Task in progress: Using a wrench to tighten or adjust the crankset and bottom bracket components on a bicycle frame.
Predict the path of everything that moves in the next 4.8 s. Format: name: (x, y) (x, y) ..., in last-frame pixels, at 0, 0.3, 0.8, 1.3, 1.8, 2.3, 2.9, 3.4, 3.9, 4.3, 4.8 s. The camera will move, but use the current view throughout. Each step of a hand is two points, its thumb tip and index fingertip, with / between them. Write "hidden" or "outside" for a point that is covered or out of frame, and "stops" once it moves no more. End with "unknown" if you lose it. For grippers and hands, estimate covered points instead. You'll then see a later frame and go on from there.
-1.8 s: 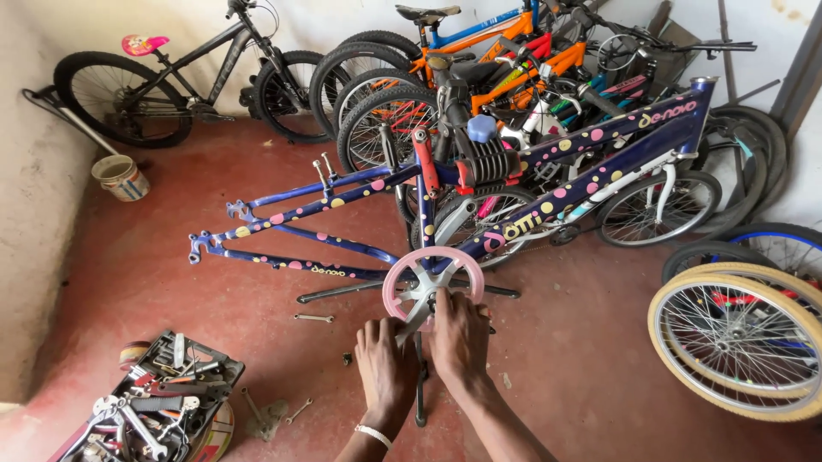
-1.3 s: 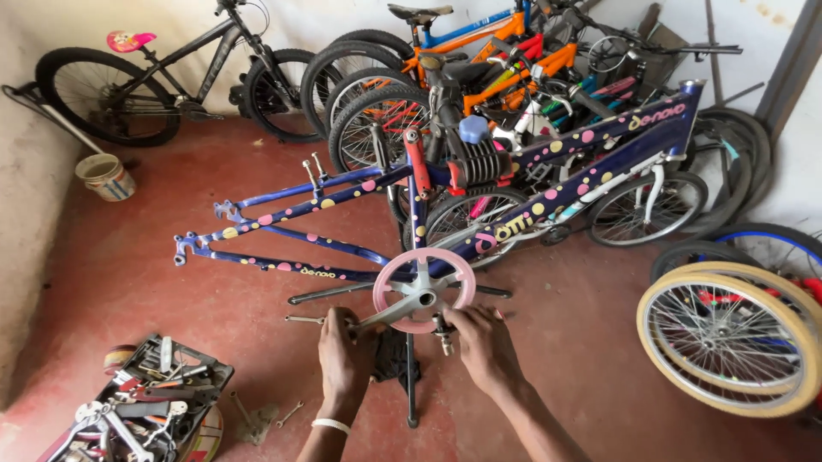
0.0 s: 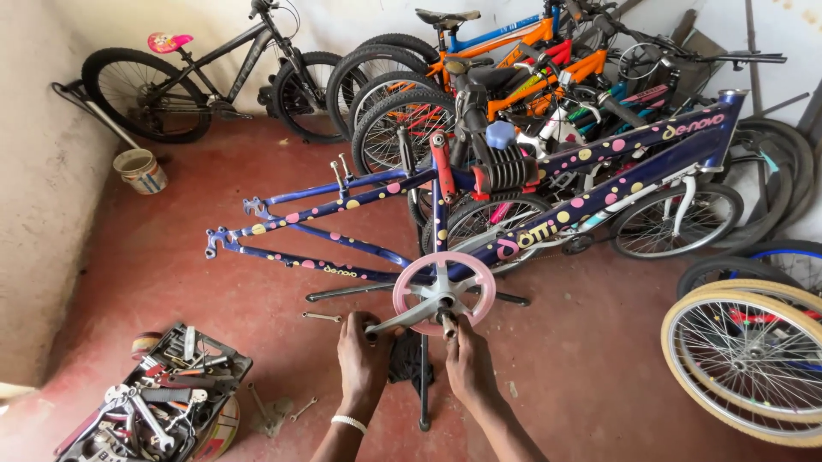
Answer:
left hand: (399, 331)/(376, 325) (398, 332)/(375, 326) (396, 332)/(375, 330) (435, 340)/(410, 322) (445, 348)/(410, 315) (450, 362)/(415, 316) (457, 341)/(411, 313) stops
right hand: (450, 338)/(446, 327) (451, 338)/(446, 341) (458, 353)/(445, 323) (450, 334)/(441, 336) (457, 328)/(452, 325) (462, 334)/(453, 323) (455, 324)/(454, 321) (463, 316)/(454, 316) (450, 326)/(442, 337) (440, 336)/(420, 337) (453, 302)/(451, 301)

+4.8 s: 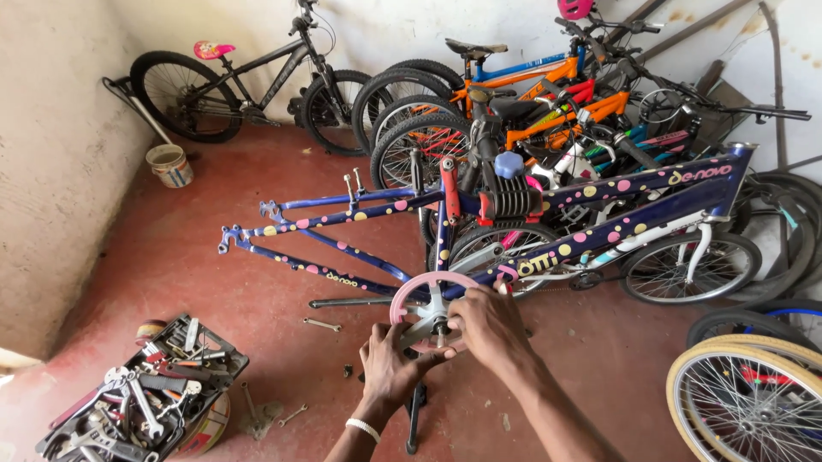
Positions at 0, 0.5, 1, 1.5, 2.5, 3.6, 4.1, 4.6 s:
right hand: (455, 315)/(454, 314) (431, 362)/(423, 358) (459, 329)/(460, 324) (458, 333)/(457, 328) (456, 338)/(457, 326) (441, 350)/(434, 355) (444, 350)/(426, 340) (454, 311)/(458, 309)

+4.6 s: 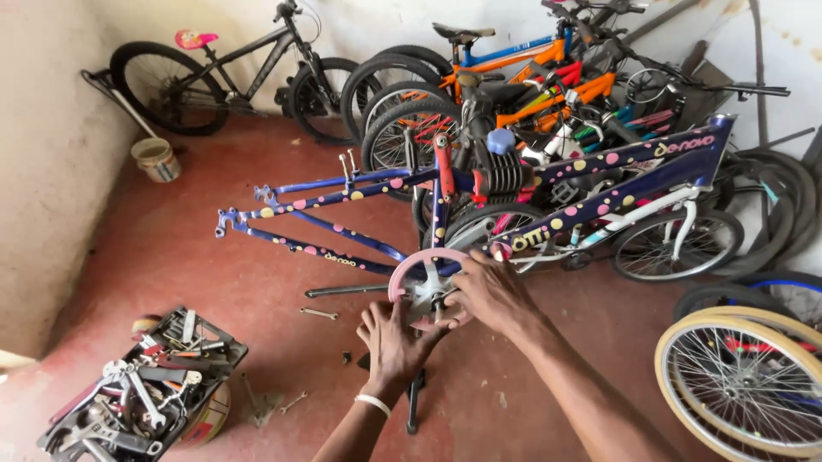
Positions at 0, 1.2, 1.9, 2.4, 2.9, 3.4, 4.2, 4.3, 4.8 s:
ratchet socket wrench: (443, 305) (488, 352) (492, 342) (510, 338) (506, 303) (462, 337) (444, 328) stops
pink chainring crankset with silver arms: (433, 289) (441, 298) (431, 299) (446, 300) (440, 299) stops
left hand: (456, 327)/(409, 297) (419, 353)/(414, 342) (462, 312)/(478, 331) (426, 274)/(431, 258) (398, 280)/(391, 281) (398, 303)/(385, 308) (448, 339)/(440, 335) (437, 336)/(436, 324) (449, 341)/(439, 332)
right hand: (452, 297)/(456, 295) (474, 342)/(472, 353) (475, 341)/(468, 333) (491, 329)/(494, 320) (485, 294)/(493, 306) (446, 342)/(448, 338) (455, 338)/(444, 322) (451, 335)/(443, 317) (457, 321)/(458, 317)

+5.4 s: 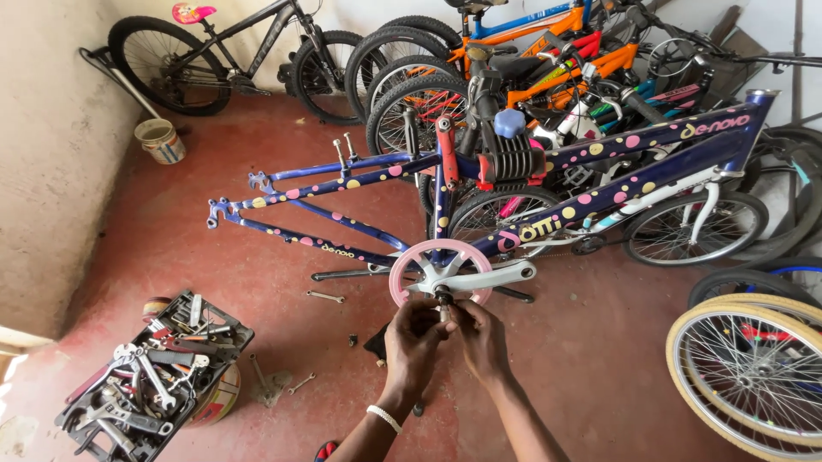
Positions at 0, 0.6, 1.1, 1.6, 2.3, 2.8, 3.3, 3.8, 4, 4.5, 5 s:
ratchet socket wrench: (446, 311) (450, 314) (446, 311) (448, 314) (448, 313) (451, 304) (448, 298) (449, 303) (451, 300) (455, 294) (459, 307)
left hand: (454, 328)/(440, 303) (458, 329)/(444, 315) (450, 329)/(446, 306) (451, 332)/(430, 290) (455, 328)/(435, 299) (449, 317)/(452, 320) (447, 317)/(452, 321) (454, 318)/(457, 325) stops
right hand: (451, 312)/(446, 316) (449, 326)/(436, 311) (441, 324)/(428, 310) (447, 323)/(432, 318) (457, 317)/(449, 311) (460, 286)/(464, 288) (452, 274)/(460, 280) (445, 286)/(451, 275) (453, 274)/(459, 275) (465, 283)/(473, 284) (470, 312)/(480, 315)

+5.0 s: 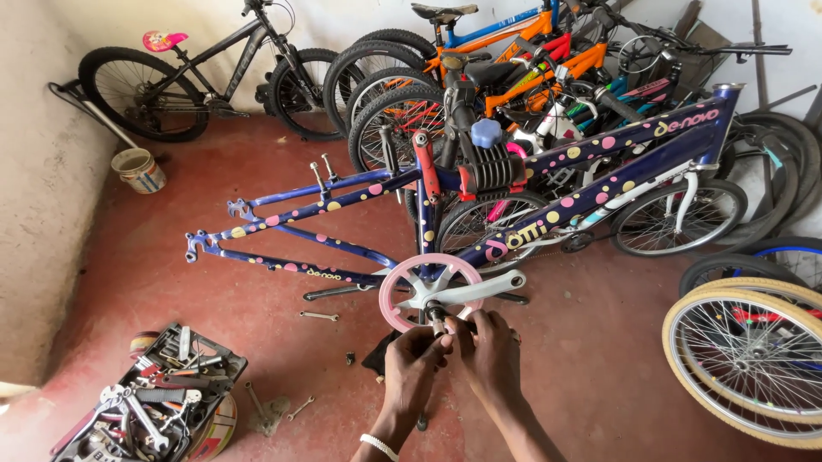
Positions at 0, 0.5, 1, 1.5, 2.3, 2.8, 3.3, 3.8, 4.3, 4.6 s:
left hand: (448, 339)/(447, 339) (460, 345)/(434, 321) (451, 341)/(411, 263) (456, 344)/(417, 271) (436, 315)/(448, 336) (449, 323)/(442, 337) (432, 310)/(432, 330) (436, 267)/(432, 264) (432, 311)/(424, 256) (432, 309)/(423, 251)
right hand: (455, 326)/(466, 329) (447, 331)/(451, 341) (454, 326)/(456, 341) (452, 322)/(457, 335) (455, 325)/(453, 335) (426, 344)/(430, 328) (444, 327)/(434, 328) (455, 325)/(453, 317) (444, 303)/(462, 317) (443, 309)/(461, 326)

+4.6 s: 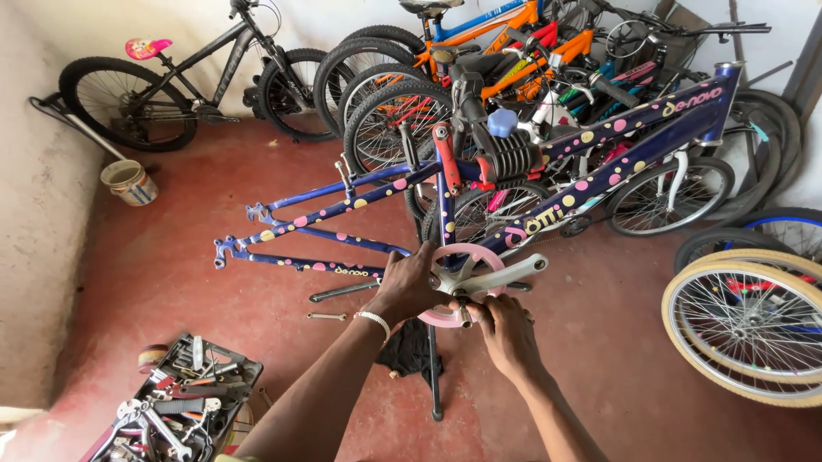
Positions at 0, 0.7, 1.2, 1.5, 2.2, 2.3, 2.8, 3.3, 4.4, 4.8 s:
ratchet socket wrench: (467, 308) (457, 317) (465, 320) (471, 311) (475, 306) (475, 311) (457, 318) (466, 319) (487, 317) (463, 318)
left hand: (452, 308)/(436, 251) (457, 302)/(433, 253) (453, 317)/(434, 258) (454, 336)/(442, 234) (474, 337)/(441, 233) (471, 339)/(442, 240) (471, 339)/(443, 243) (472, 335)/(444, 241) (479, 342)/(449, 241) (470, 336)/(452, 245)
right hand: (463, 307)/(480, 321) (455, 309)/(431, 326) (469, 321)/(471, 327) (472, 313)/(482, 310) (466, 305)/(489, 311) (471, 317)/(481, 320) (453, 324)/(451, 311) (465, 338)/(459, 318) (492, 323)/(501, 330) (454, 340)/(439, 344)

